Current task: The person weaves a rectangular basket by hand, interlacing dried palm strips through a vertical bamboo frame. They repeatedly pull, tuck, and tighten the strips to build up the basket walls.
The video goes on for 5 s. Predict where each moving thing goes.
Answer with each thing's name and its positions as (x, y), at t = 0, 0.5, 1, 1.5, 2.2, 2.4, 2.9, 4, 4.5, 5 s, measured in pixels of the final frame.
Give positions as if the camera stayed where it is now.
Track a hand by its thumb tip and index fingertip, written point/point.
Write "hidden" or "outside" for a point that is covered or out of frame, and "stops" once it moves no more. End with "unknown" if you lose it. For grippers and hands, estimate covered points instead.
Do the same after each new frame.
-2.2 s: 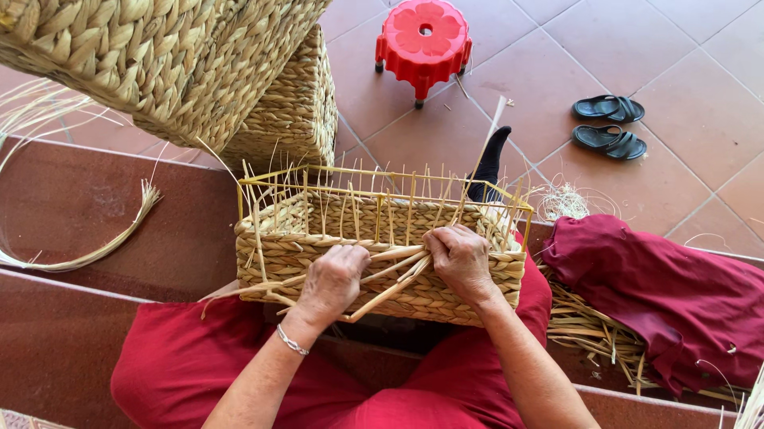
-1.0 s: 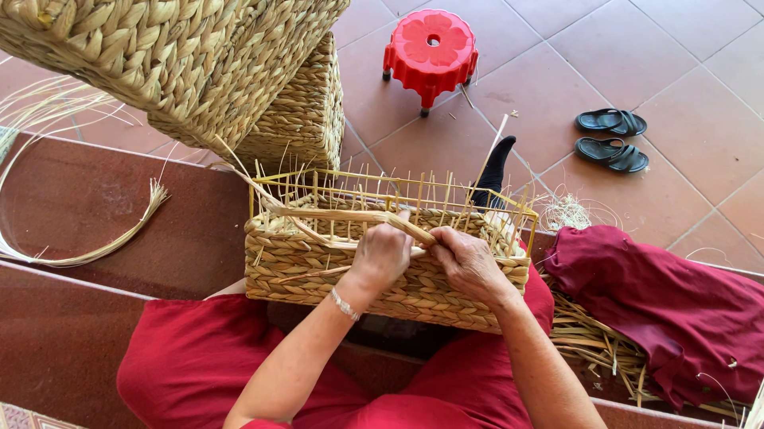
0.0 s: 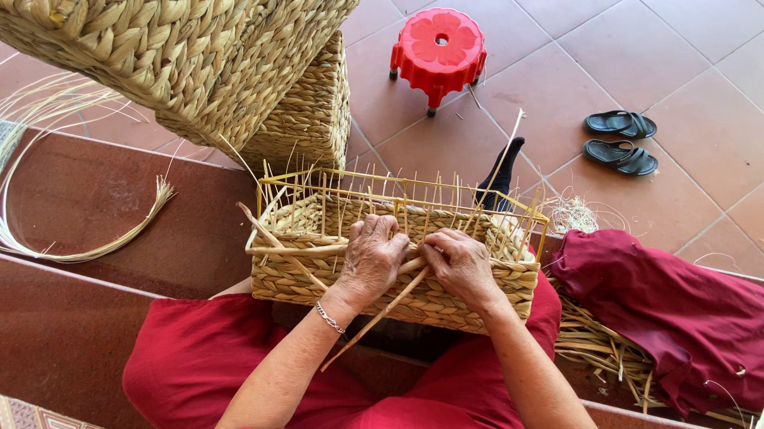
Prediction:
dried palm weaving strips: (340, 250) (357, 278) (357, 281) (343, 261) (342, 247) (341, 244) (323, 209) (344, 226) (339, 254) (340, 252)
left hand: (406, 247)/(405, 236) (404, 263)/(405, 236) (405, 261)/(404, 253) (401, 267)/(386, 252) (354, 259)/(333, 237) (331, 251)/(301, 235) (310, 246)/(294, 228) (380, 247)/(381, 218) (379, 254)/(370, 246) (378, 240)/(367, 241)
right hand: (424, 249)/(425, 243) (430, 246)/(425, 243) (431, 248)/(428, 244) (424, 236)/(431, 217) (419, 253)/(422, 244) (421, 250)/(422, 241) (420, 246)/(424, 239) (414, 251)/(414, 245) (418, 235)/(420, 227) (430, 210)/(423, 204)

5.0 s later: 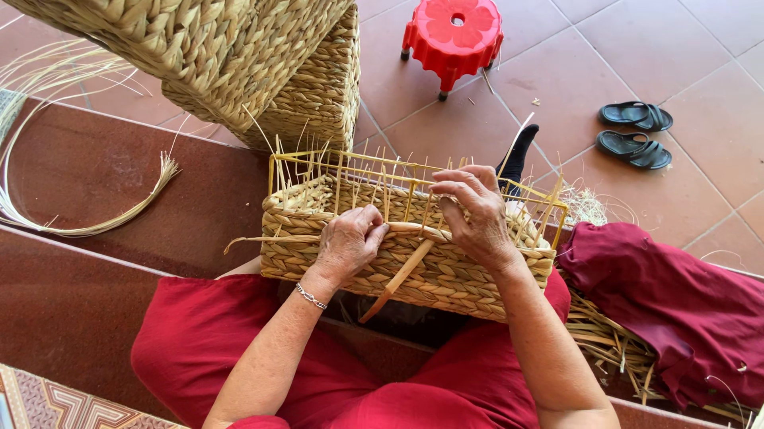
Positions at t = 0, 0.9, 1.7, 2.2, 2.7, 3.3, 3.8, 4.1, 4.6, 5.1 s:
half-woven rectangular basket: (411, 236) (411, 237) (413, 236) (421, 237) (416, 238) (415, 237) (409, 239) (402, 241) (404, 234) (389, 230)
dried palm weaving strips: (346, 236) (347, 237) (348, 230) (354, 230) (398, 207) (409, 204) (406, 215) (395, 222) (373, 222) (350, 230)
left hand: (386, 226)/(374, 226) (385, 228)/(376, 228) (382, 224)/(376, 219) (364, 243)/(361, 233) (408, 205)/(410, 199) (396, 204)/(401, 188) (402, 226)/(401, 211) (381, 218)/(385, 221) (341, 221)/(344, 229) (298, 225)/(303, 228)
right hand: (441, 197)/(434, 190) (435, 185)/(437, 186) (414, 226)/(413, 221) (418, 241)/(413, 225) (424, 214)/(426, 200) (421, 226)/(421, 217) (532, 252)/(555, 245) (526, 254)/(546, 241) (530, 233)/(540, 227) (522, 242)/(532, 221)

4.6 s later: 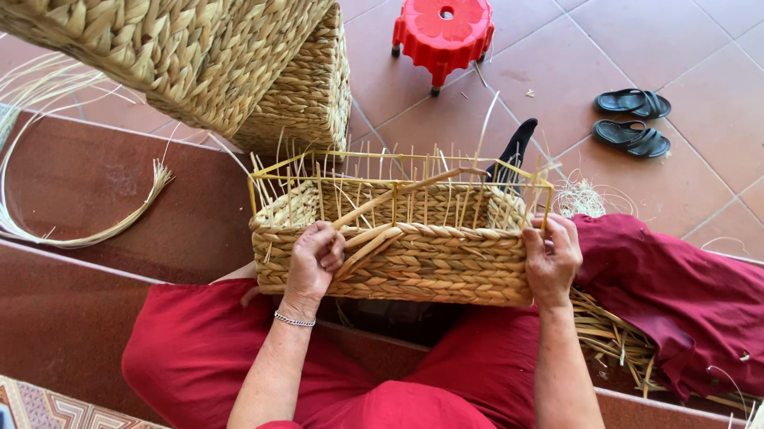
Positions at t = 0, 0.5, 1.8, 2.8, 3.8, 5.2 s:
half-woven rectangular basket: (398, 232) (382, 230) (331, 211) (381, 222) stops
dried palm weaving strips: (364, 223) (345, 231) (291, 219) (317, 222) stops
dark metal scissors: hidden hidden outside outside (482, 266) (494, 256)
left hand: (334, 223)/(337, 230) (291, 228)/(297, 230) (209, 185)/(218, 200) (432, 242)/(438, 232) (429, 244)/(431, 235) (439, 227)/(435, 227)
right hand: (525, 227)/(535, 220) (518, 236)/(527, 215) outside outside (468, 284)/(472, 245) (485, 272)/(485, 238)

